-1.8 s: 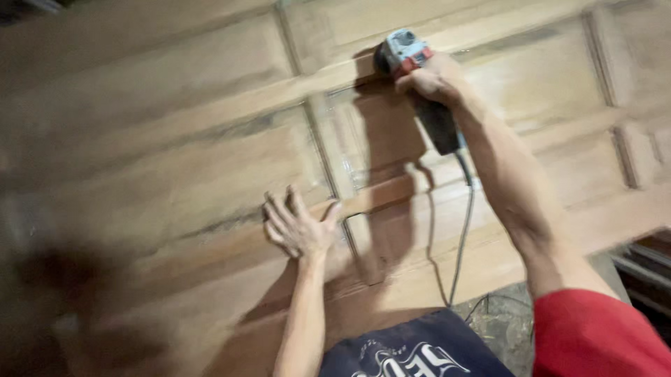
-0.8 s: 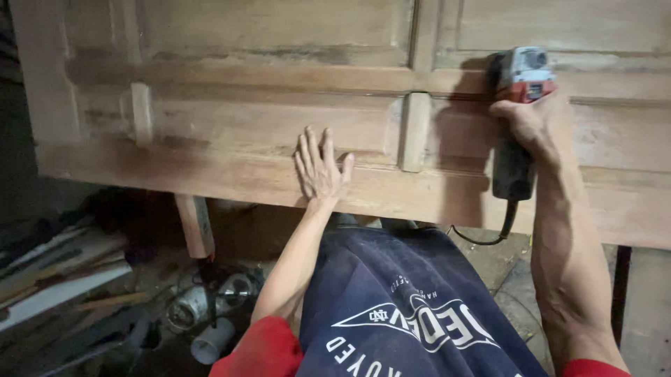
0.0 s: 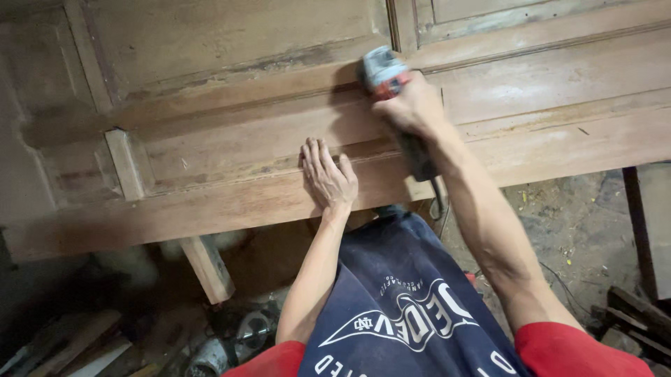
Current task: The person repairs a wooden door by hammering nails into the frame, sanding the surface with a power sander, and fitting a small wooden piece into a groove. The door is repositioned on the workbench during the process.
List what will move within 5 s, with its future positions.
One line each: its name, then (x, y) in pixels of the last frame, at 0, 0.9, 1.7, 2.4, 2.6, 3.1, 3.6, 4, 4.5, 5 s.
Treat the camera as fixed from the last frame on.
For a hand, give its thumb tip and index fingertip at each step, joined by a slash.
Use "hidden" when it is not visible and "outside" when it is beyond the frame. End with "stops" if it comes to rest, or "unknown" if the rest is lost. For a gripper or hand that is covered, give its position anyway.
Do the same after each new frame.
red and gray power sander: (398, 105) (472, 198) (306, 224) (435, 219) (472, 216) (516, 189) (234, 214) (122, 229) (324, 224) (515, 276)
left hand: (343, 155)/(321, 139) (350, 156)/(324, 136) (244, 224)/(215, 216) (364, 203)/(344, 172) (362, 205)/(343, 174) (370, 201)/(346, 169) (218, 265)/(198, 258) (190, 282)/(183, 276) (231, 243)/(229, 235) (480, 288)/(481, 254)
right hand: (378, 108)/(393, 89) (452, 198)/(468, 190) (299, 244)/(325, 211) (419, 233)/(451, 213) (456, 224)/(486, 207) (496, 186)/(512, 180) (220, 230)/(223, 204) (118, 247)/(129, 225) (302, 227)/(311, 201) (548, 279)/(528, 261)

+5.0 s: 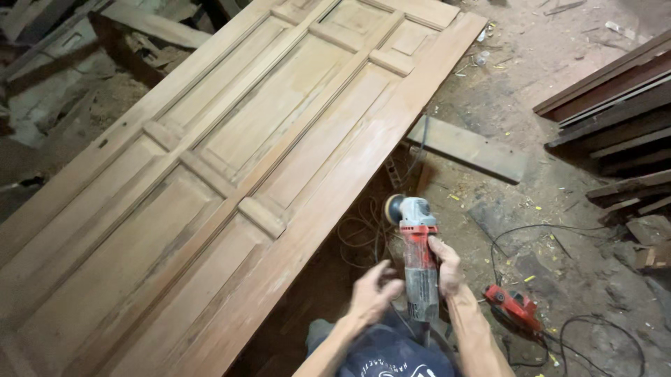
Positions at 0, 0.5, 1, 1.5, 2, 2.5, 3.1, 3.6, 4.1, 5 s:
red and gray power sander: (418, 254) (481, 193) (473, 247) (558, 262) (591, 294) (509, 278) (409, 244) (397, 229) (400, 238) (400, 238)
left hand: (400, 284)/(387, 261) (457, 308)/(464, 280) (421, 169)/(409, 164) (432, 149)/(427, 153) (511, 265)/(504, 261) (384, 307)/(382, 306) (389, 277)/(386, 277) (364, 295)/(361, 293) (370, 279)/(368, 278) (357, 261)/(355, 260)
right hand: (433, 238)/(415, 238) (469, 264)/(454, 252) (461, 313)/(455, 304) (487, 326)/(483, 313) (487, 343)/(480, 335) (456, 326)/(454, 326) (404, 297)/(409, 295) (397, 272)/(403, 254) (404, 274)/(407, 266) (365, 240)/(360, 239)

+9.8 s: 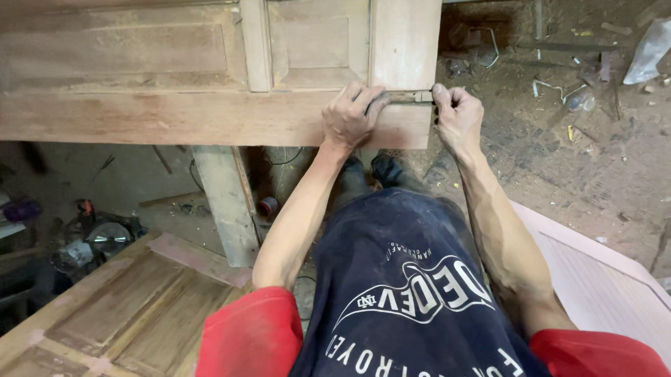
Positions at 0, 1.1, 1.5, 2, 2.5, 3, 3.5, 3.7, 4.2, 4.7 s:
small wooden strip: (406, 97) (410, 97) (411, 97) (404, 94) (404, 90) (419, 91) (418, 95) (422, 86) (403, 88) (409, 89)
left hand: (387, 97)/(380, 91) (382, 99)/(380, 92) (366, 98)/(364, 86) (381, 99)/(364, 85) (382, 94)/(365, 80) (381, 97)/(364, 83) (380, 98)/(365, 85) (374, 96)/(364, 85) (384, 100)/(380, 86) (384, 100)/(380, 87)
right hand: (437, 87)/(440, 109) (439, 100)/(434, 106) (515, 73)/(499, 70) (457, 33)/(440, 27) (434, 99)/(438, 96) (444, 97)/(451, 88) (443, 102)/(452, 86) (447, 97)/(456, 84) (438, 102)/(437, 91) (436, 104)/(440, 97)

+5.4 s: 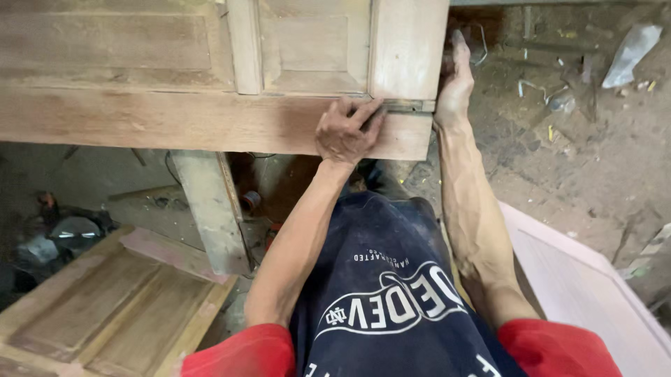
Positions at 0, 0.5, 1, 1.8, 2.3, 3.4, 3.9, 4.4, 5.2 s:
left hand: (381, 111)/(378, 99) (380, 108)/(378, 96) (374, 110)/(377, 93) (378, 112)/(381, 96) (381, 110)/(380, 98) (394, 118)/(385, 109) (388, 114)/(387, 107) (387, 113)/(385, 107) (384, 120)/(388, 101)
right hand: (465, 44)/(456, 26) (457, 40)/(427, 37) (464, 43)/(435, 41) (489, 54)/(445, 52) (440, 107)/(434, 108) (418, 116)/(421, 107) (437, 112)/(444, 102) (436, 117)/(440, 108) (396, 117)/(401, 104)

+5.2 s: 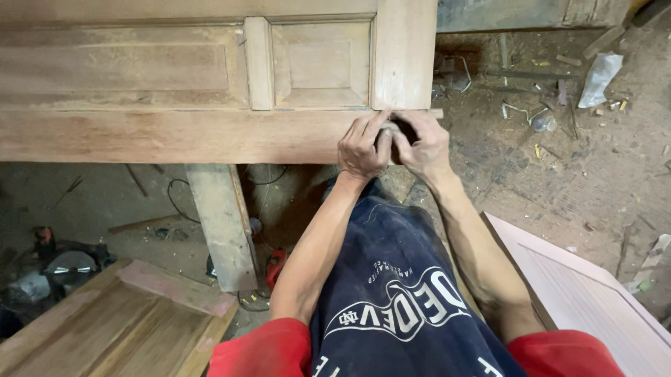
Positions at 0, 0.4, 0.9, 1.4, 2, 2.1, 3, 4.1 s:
small wooden strip: (416, 114) (416, 116) (410, 115) (408, 116) (408, 116) (408, 116) (403, 120) (408, 114)
left hand: (387, 127)/(390, 110) (394, 122)/(391, 112) (389, 120)/(387, 112) (377, 124)/(365, 105) (379, 126)/(380, 110) stops
right hand: (398, 125)/(402, 112) (440, 117)/(442, 112) (432, 118)/(432, 117) (443, 128)/(445, 116) (441, 138)/(443, 113) (441, 141)/(443, 116) (453, 70)/(443, 67) (442, 65)/(412, 64)

